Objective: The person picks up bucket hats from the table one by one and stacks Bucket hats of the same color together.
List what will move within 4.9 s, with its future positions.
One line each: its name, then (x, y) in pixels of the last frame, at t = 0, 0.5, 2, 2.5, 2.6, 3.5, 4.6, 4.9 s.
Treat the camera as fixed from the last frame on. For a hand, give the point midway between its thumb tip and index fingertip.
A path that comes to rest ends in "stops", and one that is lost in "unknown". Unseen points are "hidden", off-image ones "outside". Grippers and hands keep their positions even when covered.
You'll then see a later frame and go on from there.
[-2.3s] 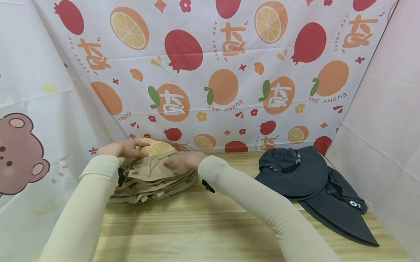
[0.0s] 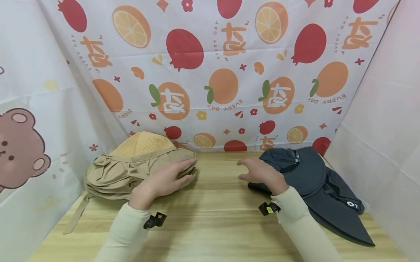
dark navy bucket hat with lettered band: (295, 170) (295, 170) (272, 174) (249, 180) (246, 181) (234, 189) (237, 194) (236, 197)
left hand: (184, 168) (195, 177) (199, 182) (200, 183) (196, 184) (178, 187) (179, 178) (180, 184)
right hand: (227, 172) (243, 179) (232, 184) (204, 196) (205, 195) (245, 174) (264, 181) (263, 184)

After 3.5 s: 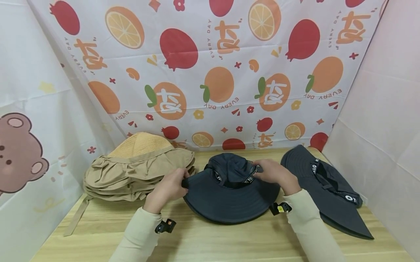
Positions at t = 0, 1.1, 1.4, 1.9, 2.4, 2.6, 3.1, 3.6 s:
dark navy bucket hat with lettered band: (231, 186) (235, 191) (234, 194) (232, 197) (231, 200) stops
left hand: (176, 187) (177, 178) (178, 183) (174, 192) (173, 195) stops
right hand: (243, 171) (262, 178) (261, 181) (260, 186) (259, 188) stops

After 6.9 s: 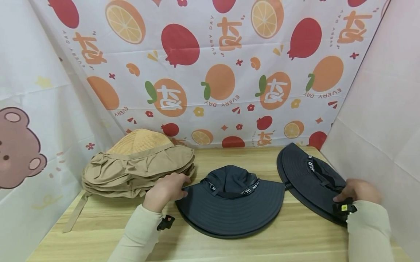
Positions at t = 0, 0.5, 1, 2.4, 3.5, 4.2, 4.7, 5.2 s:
dark bucket hat with white logo band: (316, 181) hidden hidden (318, 125) (268, 146) (274, 141) (322, 129) (325, 129)
left hand: (178, 190) (177, 190) (177, 190) (179, 187) (189, 160) (197, 159) (240, 146) (239, 142)

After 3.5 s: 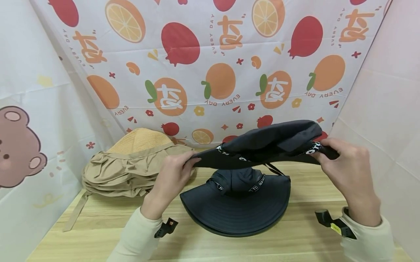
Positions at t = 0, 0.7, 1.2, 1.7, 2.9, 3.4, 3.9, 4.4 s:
dark bucket hat with white logo band: (269, 146) (274, 141) (322, 128) (325, 129) (242, 127) (239, 153) (237, 163) (234, 164)
left hand: (189, 160) (197, 158) (241, 145) (239, 142) (165, 134) (170, 157) (172, 166) (172, 167)
right hand: (307, 149) (315, 145) (368, 137) unknown

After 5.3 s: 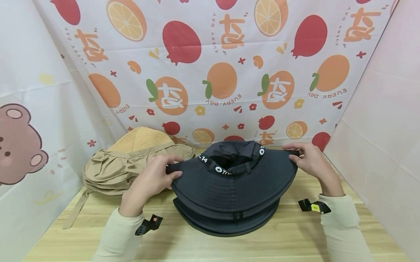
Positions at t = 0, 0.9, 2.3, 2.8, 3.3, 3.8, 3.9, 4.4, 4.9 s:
dark bucket hat with white logo band: (233, 176) (231, 186) (231, 193) stops
left hand: (172, 168) (173, 179) (173, 188) (173, 189) stops
right hand: (277, 153) (270, 159) (265, 166) (264, 168) stops

